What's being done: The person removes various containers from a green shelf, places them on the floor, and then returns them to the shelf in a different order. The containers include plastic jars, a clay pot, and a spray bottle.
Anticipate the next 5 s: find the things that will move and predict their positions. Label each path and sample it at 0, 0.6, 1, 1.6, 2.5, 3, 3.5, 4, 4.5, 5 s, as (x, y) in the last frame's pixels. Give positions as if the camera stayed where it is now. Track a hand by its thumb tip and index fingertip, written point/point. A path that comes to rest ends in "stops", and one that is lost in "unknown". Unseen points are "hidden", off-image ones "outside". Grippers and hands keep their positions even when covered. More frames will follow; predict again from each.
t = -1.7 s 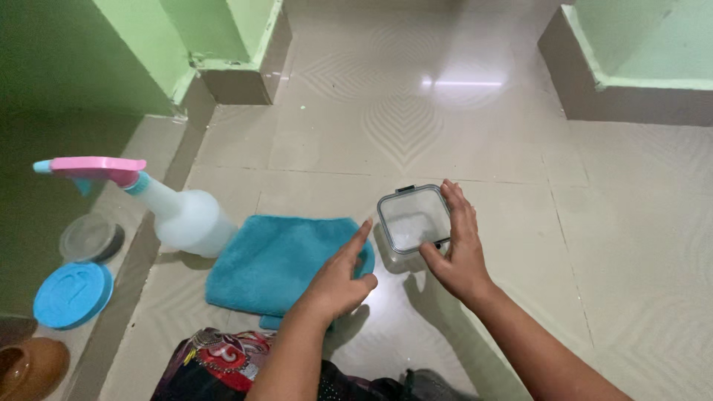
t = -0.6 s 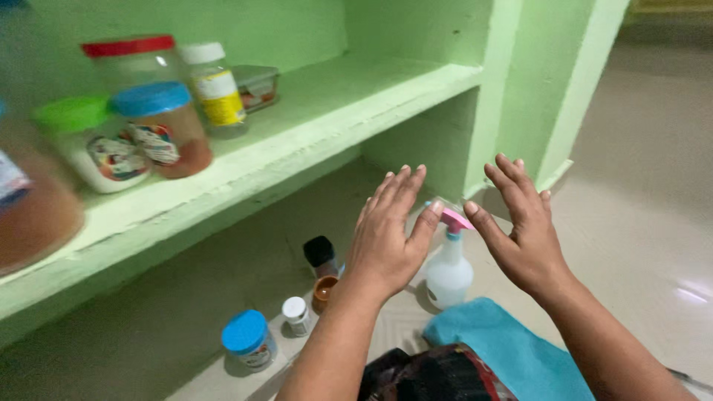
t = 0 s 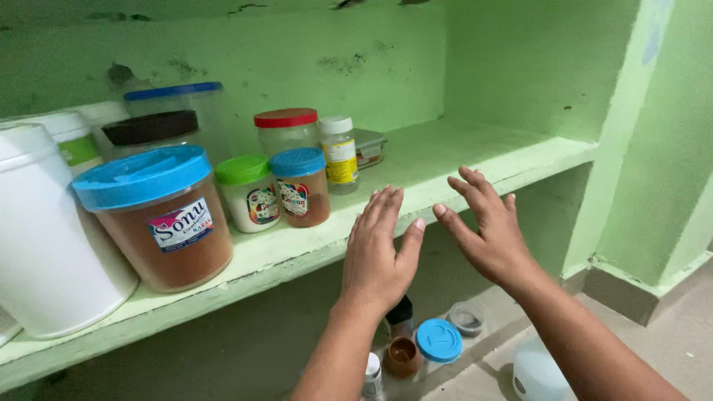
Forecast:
yellow-label bottle with white cap: (340, 155) (340, 155) (341, 150) (377, 167) (573, 272) (548, 358) outside outside outside outside
left hand: (418, 222)/(397, 190) (365, 194)/(357, 176) (364, 193)/(349, 175) (373, 198)/(355, 175) (578, 317)/(543, 279) (540, 390)/(523, 360) outside outside outside/(465, 388) (497, 373)/(474, 332)
right hand: (440, 213)/(452, 180) (363, 180)/(381, 150) (336, 178)/(359, 148) (371, 200)/(379, 171) (573, 313)/(568, 271) (543, 395)/(549, 357) outside/(504, 391) outside/(494, 399) outside/(517, 370) (505, 369)/(523, 315)

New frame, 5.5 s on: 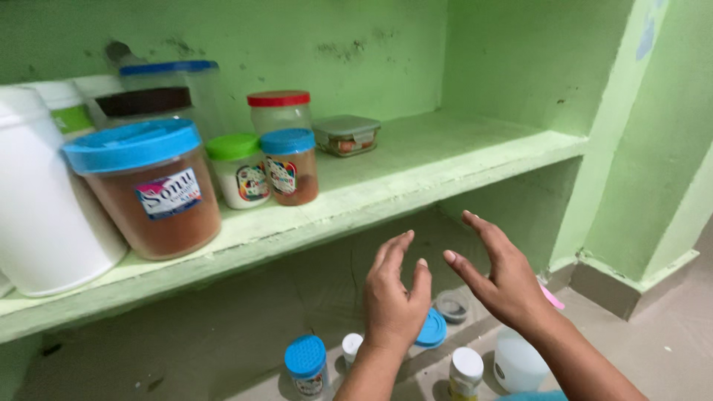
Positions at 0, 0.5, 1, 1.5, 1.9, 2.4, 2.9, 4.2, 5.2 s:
small jar with textured blue lid: (291, 166) (291, 166) (291, 166) (298, 160) (380, 177) (669, 322) outside outside outside
left hand: (420, 262)/(410, 233) (329, 209)/(312, 183) (282, 184)/(256, 163) (289, 183)/(261, 161) (367, 215)/(347, 180) (644, 371)/(623, 309) outside/(700, 359) outside outside
right hand: (450, 257)/(469, 214) (372, 198)/(392, 158) (295, 180)/(324, 147) (285, 185)/(311, 150) (373, 214)/(394, 166) (645, 358)/(680, 309) outside outside outside

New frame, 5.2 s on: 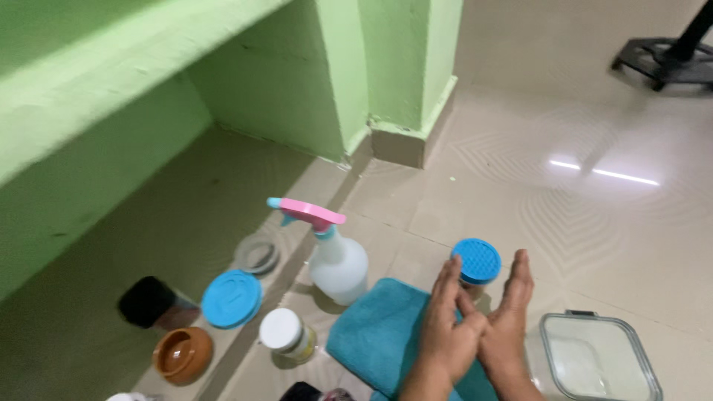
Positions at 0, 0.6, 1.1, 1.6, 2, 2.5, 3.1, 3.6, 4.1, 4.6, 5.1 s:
rectangular food box with pale blue lid: outside outside outside outside outside outside outside outside outside outside (494, 293)
left hand: (477, 313)/(454, 255) (214, 273)/(153, 170) outside outside outside outside outside outside outside outside outside/(353, 256)
right hand: (457, 291)/(525, 252) (247, 210)/(346, 86) outside outside outside outside outside outside outside outside/(34, 5) (577, 364)/(587, 221)

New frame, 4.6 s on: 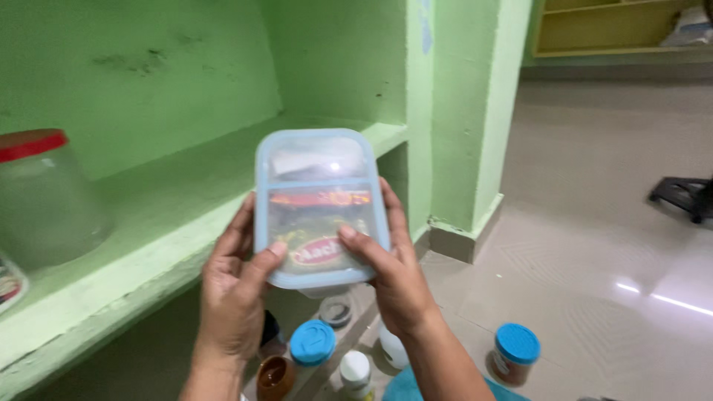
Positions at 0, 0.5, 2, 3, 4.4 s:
rectangular food box with pale blue lid: (321, 208) (532, 303) outside outside outside
left hand: (278, 250)/(257, 197) (499, 340)/(460, 281) outside outside outside/(476, 365)
right hand: (350, 232)/(378, 182) (569, 332)/(576, 281) outside outside outside/(561, 374)

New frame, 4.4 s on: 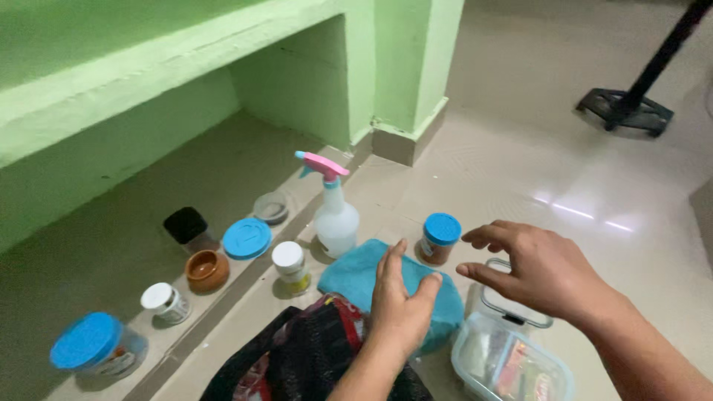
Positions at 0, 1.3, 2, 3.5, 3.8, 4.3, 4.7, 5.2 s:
large Sonu jar with blue lid: hidden hidden hidden outside outside (81, 264) (229, 244) (388, 214)
left hand: (434, 277)/(399, 243) outside unknown
right hand: (457, 271)/(470, 241) outside outside outside outside (115, 333)/(145, 228) (247, 308)/(269, 219) (387, 263)/(405, 210)

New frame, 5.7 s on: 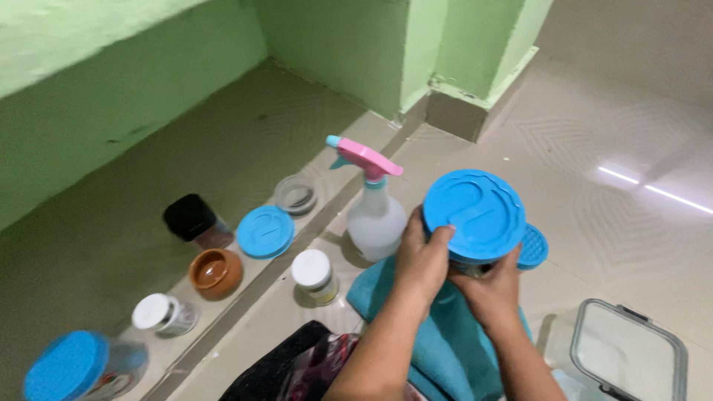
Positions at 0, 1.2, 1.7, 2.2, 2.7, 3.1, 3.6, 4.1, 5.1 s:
large Sonu jar with blue lid: (474, 223) (454, 193) stops
left hand: (449, 224)/(436, 199) (462, 262)/(432, 250) (466, 246)/(442, 209) outside unknown
right hand: (442, 267)/(495, 224) (440, 261)/(463, 237) (444, 225)/(454, 191) (72, 99)/outside unknown

